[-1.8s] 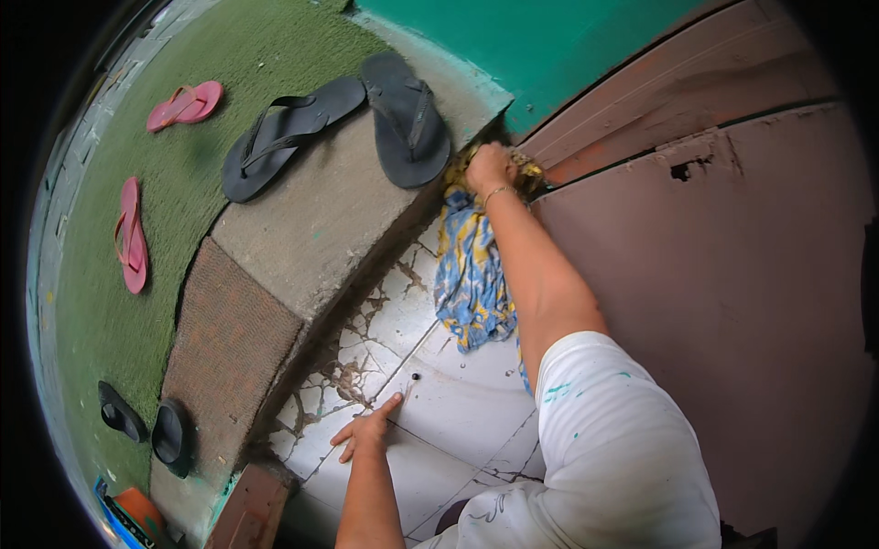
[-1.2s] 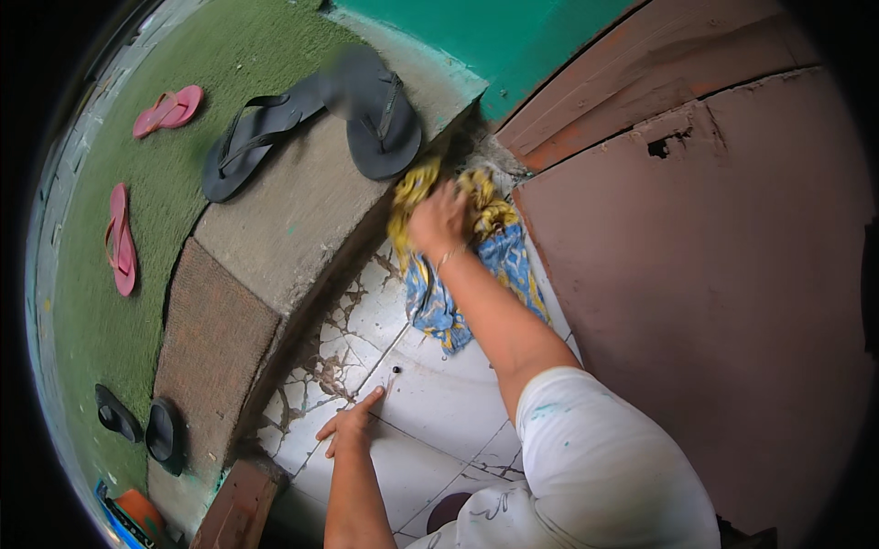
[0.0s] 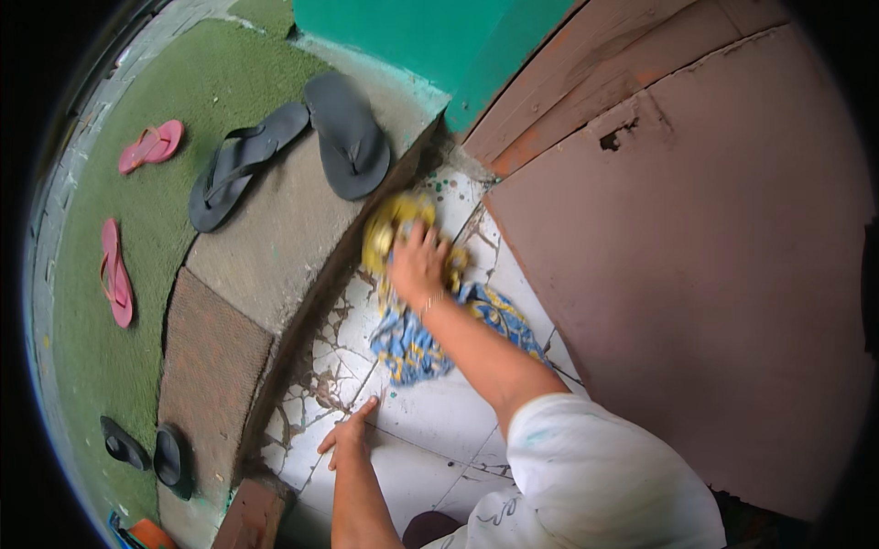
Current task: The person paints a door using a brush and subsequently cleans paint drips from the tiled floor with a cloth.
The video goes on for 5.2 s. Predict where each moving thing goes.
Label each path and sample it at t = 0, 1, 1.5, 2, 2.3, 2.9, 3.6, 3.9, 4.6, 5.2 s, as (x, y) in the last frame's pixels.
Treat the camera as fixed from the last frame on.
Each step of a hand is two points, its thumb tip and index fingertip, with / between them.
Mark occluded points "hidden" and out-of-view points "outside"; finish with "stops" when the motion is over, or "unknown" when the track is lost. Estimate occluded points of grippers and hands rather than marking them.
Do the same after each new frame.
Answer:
blue and yellow patterned cloth: (423, 295) (421, 312) (445, 387) (426, 451) (487, 426) (441, 451) stops
small bucket of brown paint: hidden hidden hidden hidden hidden (676, 404) (676, 404) (676, 404) (663, 406) (638, 490)
paintbrush with orange-tipped handle: hidden hidden hidden hidden hidden (683, 429) (683, 429) (683, 429) (672, 428) (659, 486)
left hand: (371, 402)/(325, 450) (378, 404)/(324, 455) (375, 387)/(334, 428) (339, 428)/(334, 421) (347, 480)/(336, 470) (335, 498)/(328, 486) (355, 492)/(340, 478) (386, 497)/(364, 484) (392, 496)/(370, 484) (365, 507)/(351, 494)
right hand: (396, 256)/(403, 237) (435, 265)/(422, 236) (438, 377)/(429, 342) (440, 451)/(453, 416) (494, 441)/(528, 412) (586, 460)/(585, 463) (622, 446)/(614, 443) (652, 419)/(644, 414) (645, 417)/(642, 414) (639, 502)/(638, 500)

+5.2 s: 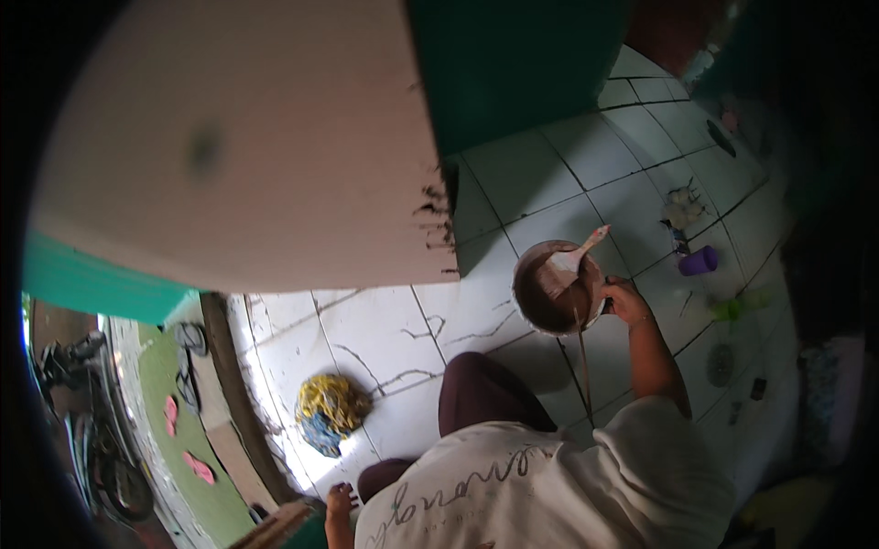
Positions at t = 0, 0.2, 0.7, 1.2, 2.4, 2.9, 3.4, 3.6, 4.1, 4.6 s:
small bucket of brown paint: (559, 287) (545, 322) (431, 357) (311, 357) (271, 348) stops
paintbrush with orange-tipped handle: (571, 259) (539, 285) (390, 336) (273, 346) (226, 365) (249, 346) (245, 346) (248, 343) (234, 354) (249, 352)
left hand: (348, 481)/(348, 480) (355, 480)/(353, 477) (331, 493)/(332, 491) (292, 445)/(292, 455) (304, 431)/(301, 455) unknown
right hand: (604, 290)/(603, 288) (586, 292)/(586, 290) (453, 314)/(447, 313) (324, 329)/(326, 326) (252, 360)/(247, 356) (260, 328)/(264, 327) (256, 341)/(257, 339) (259, 334)/(259, 333) (249, 348)/(245, 344) (262, 351)/(261, 345)

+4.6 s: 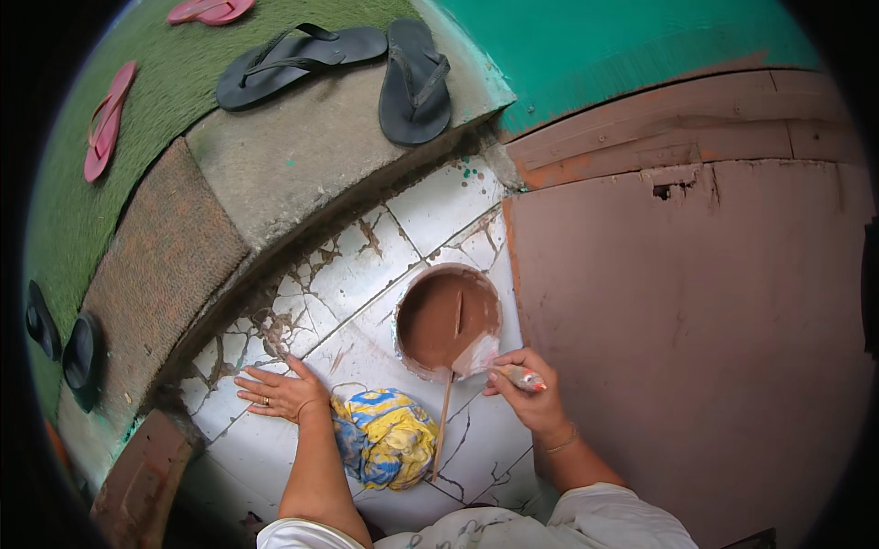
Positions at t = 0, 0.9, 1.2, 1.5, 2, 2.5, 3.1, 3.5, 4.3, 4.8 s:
paintbrush with orange-tipped handle: (492, 362) (551, 156) (534, 144) (532, 155) (508, 167) (564, 118) (576, 125) (573, 118) (659, 114) (492, 181)
right hand: (490, 377)/(496, 366) (565, 158)/(576, 152) (531, 134)/(537, 125) (530, 142)/(534, 133) (495, 160)/(500, 164) (547, 102)/(560, 111) (560, 112)/(582, 123) (573, 102)/(577, 102) (656, 104)/(656, 105) (471, 184)/(478, 185)

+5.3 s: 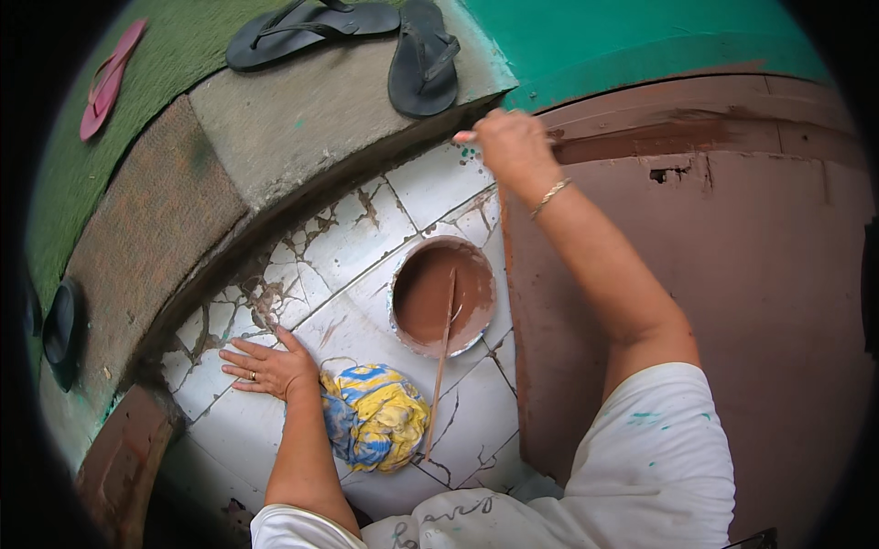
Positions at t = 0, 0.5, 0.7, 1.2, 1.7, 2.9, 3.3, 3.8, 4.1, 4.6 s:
paintbrush with orange-tipped handle: (508, 137) (494, 154) (526, 145) (604, 118) (594, 140) (517, 122) (499, 127) (496, 140) (515, 134) (529, 122)
right hand: (474, 132)/(497, 139) (475, 150)/(486, 154) (504, 145)/(515, 151) (606, 94)/(609, 104) (552, 117)/(564, 123) (509, 118)/(520, 108) (497, 127)/(507, 126) (473, 120)/(495, 129) (494, 112)/(520, 125) (514, 105)/(531, 119)

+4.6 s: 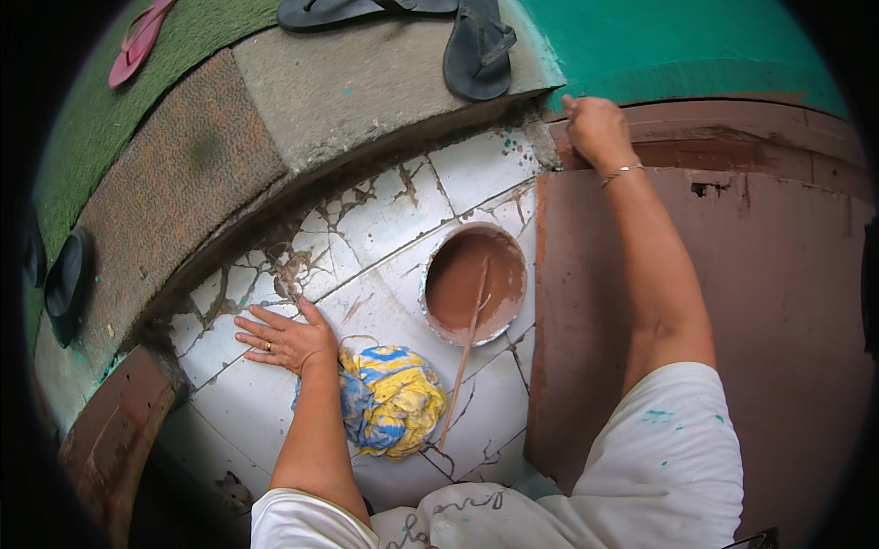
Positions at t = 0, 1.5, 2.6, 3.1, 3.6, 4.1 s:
paintbrush with orange-tipped handle: (574, 121) (591, 130) (545, 143) (712, 126) (538, 141) (726, 133)
right hand: (561, 102)/(575, 118) (585, 136)/(589, 131) (541, 149)/(546, 150) (694, 131)/(696, 105) (536, 158)/(534, 148) (705, 144)/(704, 110)

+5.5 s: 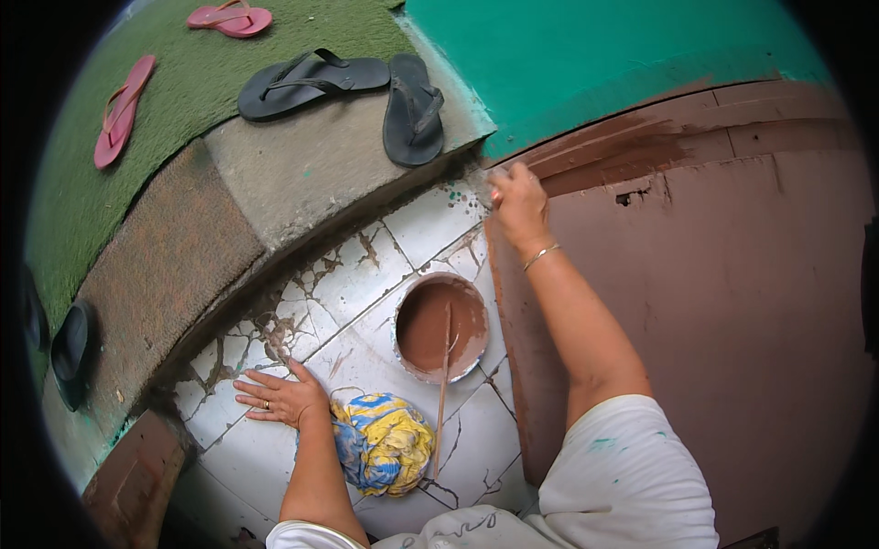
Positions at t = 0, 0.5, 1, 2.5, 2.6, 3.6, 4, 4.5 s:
paintbrush with orange-tipped handle: (493, 187) (603, 115) (474, 160) (503, 171) (515, 162) (428, 358) stops
right hand: (500, 187)/(496, 181) (603, 123)/(601, 103) (469, 145)/(473, 155) (501, 161)/(508, 163) (508, 158)/(514, 157) (463, 394)/(448, 370) (458, 375)/(452, 368) (455, 356)/(454, 349)

